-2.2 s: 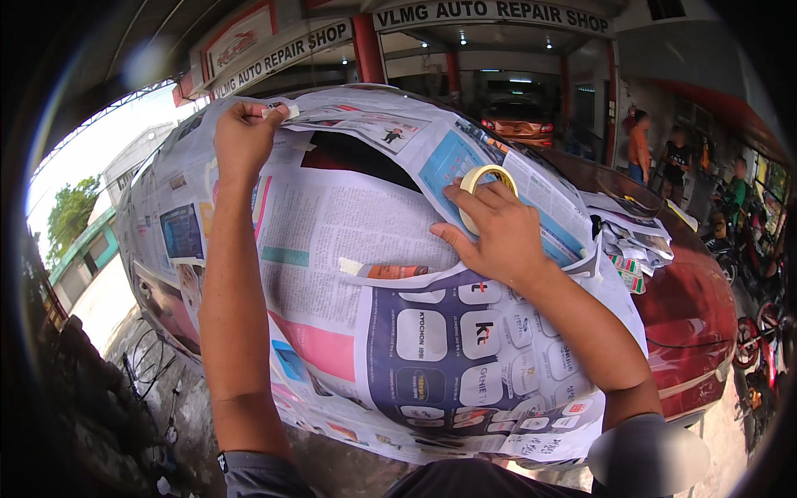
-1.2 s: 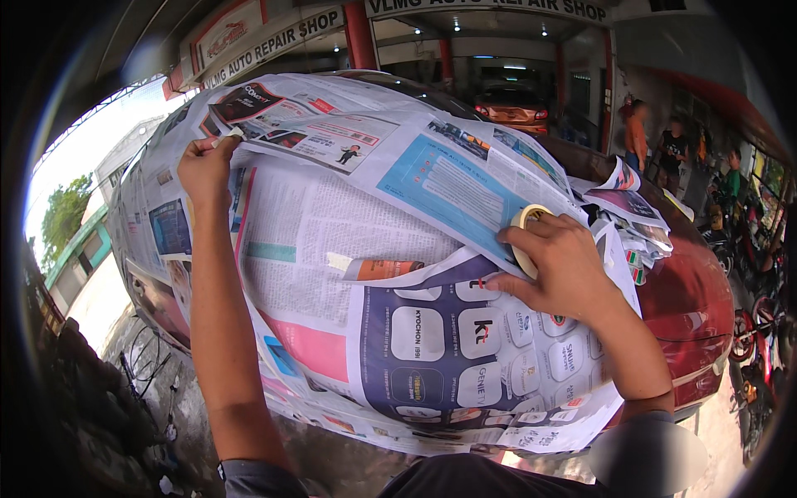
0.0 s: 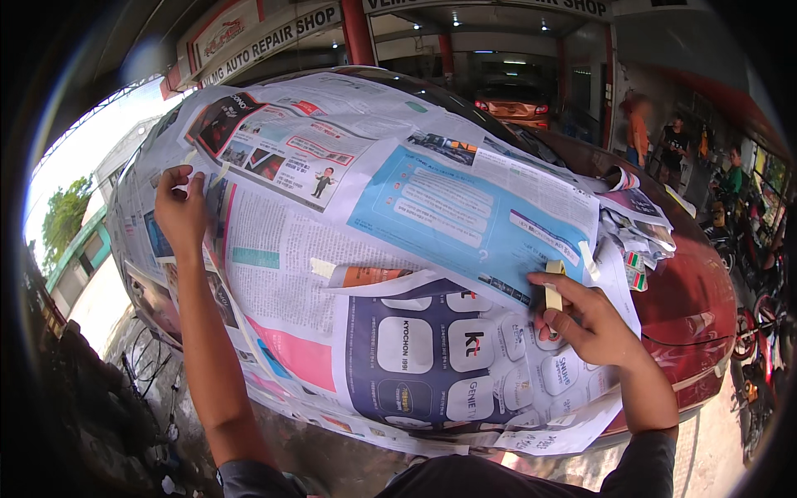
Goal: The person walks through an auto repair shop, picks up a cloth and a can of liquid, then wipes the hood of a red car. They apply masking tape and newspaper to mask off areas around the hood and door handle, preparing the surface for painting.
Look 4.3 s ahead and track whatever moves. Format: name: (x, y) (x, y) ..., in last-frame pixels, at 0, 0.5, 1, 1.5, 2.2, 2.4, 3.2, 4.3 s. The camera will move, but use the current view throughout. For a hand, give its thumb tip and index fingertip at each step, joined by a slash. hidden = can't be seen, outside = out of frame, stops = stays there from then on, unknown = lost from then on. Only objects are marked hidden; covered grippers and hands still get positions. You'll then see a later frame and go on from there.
roll of masking tape: (554, 289) (602, 211) (607, 274) (581, 313) (573, 316) (570, 316) (647, 327) (235, 458)
short strip of masking tape: hidden hidden (567, 160) (560, 215) (555, 233) (552, 235) (648, 227) (233, 451)
left hand: (205, 176)/(193, 174) (601, 208)/(584, 188) (574, 163)/(564, 164) (550, 221)/(556, 218) (543, 235)/(553, 232) (542, 235)/(555, 238) (634, 245)/(630, 231) (230, 450)/(229, 457)
right hand: (546, 319)/(529, 277) (591, 241)/(615, 154) (567, 296)/(585, 253) (556, 339)/(562, 310) (550, 346)/(551, 322) (547, 348)/(548, 323) (624, 357)/(625, 325) (238, 469)/(231, 461)

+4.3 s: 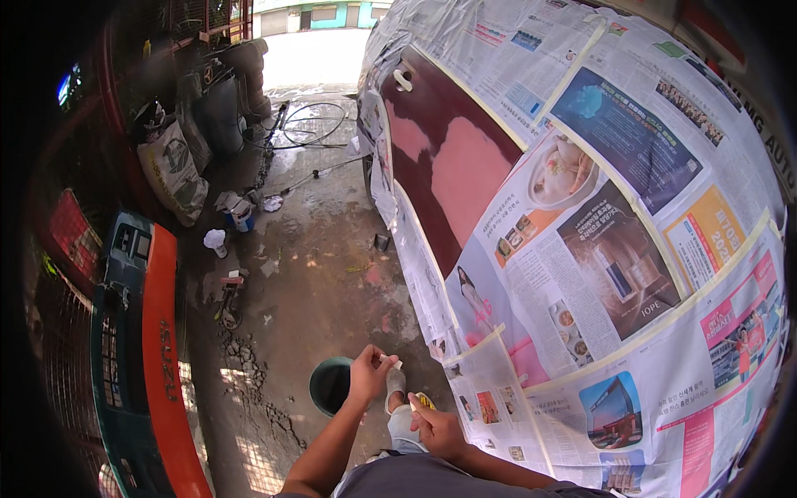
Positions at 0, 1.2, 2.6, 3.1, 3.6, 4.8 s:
roll of masking tape: (418, 403) (380, 148) (433, 37) (435, 38) (404, 103) hidden
short strip of masking tape: (394, 364) (352, 151) (418, 47) (419, 49) hidden hidden
left hand: (391, 359)/(378, 362) (351, 158)/(348, 151) (416, 50)/(416, 50) (417, 51)/(412, 50) (416, 57)/(421, 45) (425, 345)/(425, 352)
right hand: (412, 418)/(409, 400) (353, 153)/(357, 155) (419, 47)/(422, 46) (420, 47)/(424, 46) (387, 98)/(388, 104) (286, 408)/(283, 412)

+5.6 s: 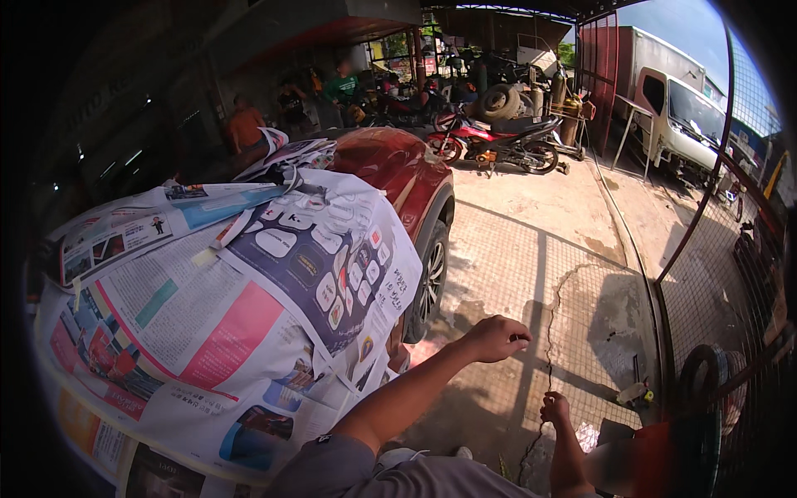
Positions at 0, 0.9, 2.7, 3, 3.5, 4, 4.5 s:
roll of masking tape: hidden hidden (330, 104) (343, 78) (384, 28) (350, 117) hidden
crumpled newspaper sheet with red photo: (303, 154) (303, 154) (303, 136) (306, 120) (348, 31) (346, 83) hidden
left hand: (517, 342)/(519, 336) (280, 161)/(266, 155) (286, 148)/(279, 140) (284, 148)/(275, 145) (309, 82)/(264, 97) (273, 113)/(215, 134) unknown
right hand: (538, 401)/(538, 396) (513, 224)/(511, 227) (314, 113)/(315, 111) (325, 88)/(326, 85) (369, 33)/(363, 33) (358, 180)/(356, 184) unknown

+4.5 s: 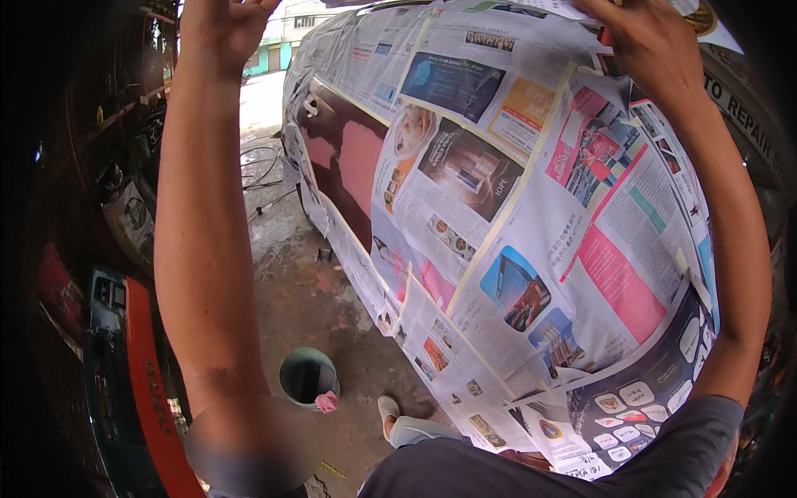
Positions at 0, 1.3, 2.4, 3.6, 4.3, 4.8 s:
roll of masking tape: (691, 15) outside outside hidden outside outside
crumpled newspaper sheet with red photo: (523, 5) outside (408, 5) (405, 10) (408, 8) (422, 10)
short strip of masking tape: hidden hidden hidden outside (379, 5) (381, 11)
left hand: outside outside (397, 13)/(401, 10) outside (383, 10)/(382, 8) (385, 15)/(379, 12)
right hand: (636, 33)/outside outside outside outside (401, 1)/outside outside

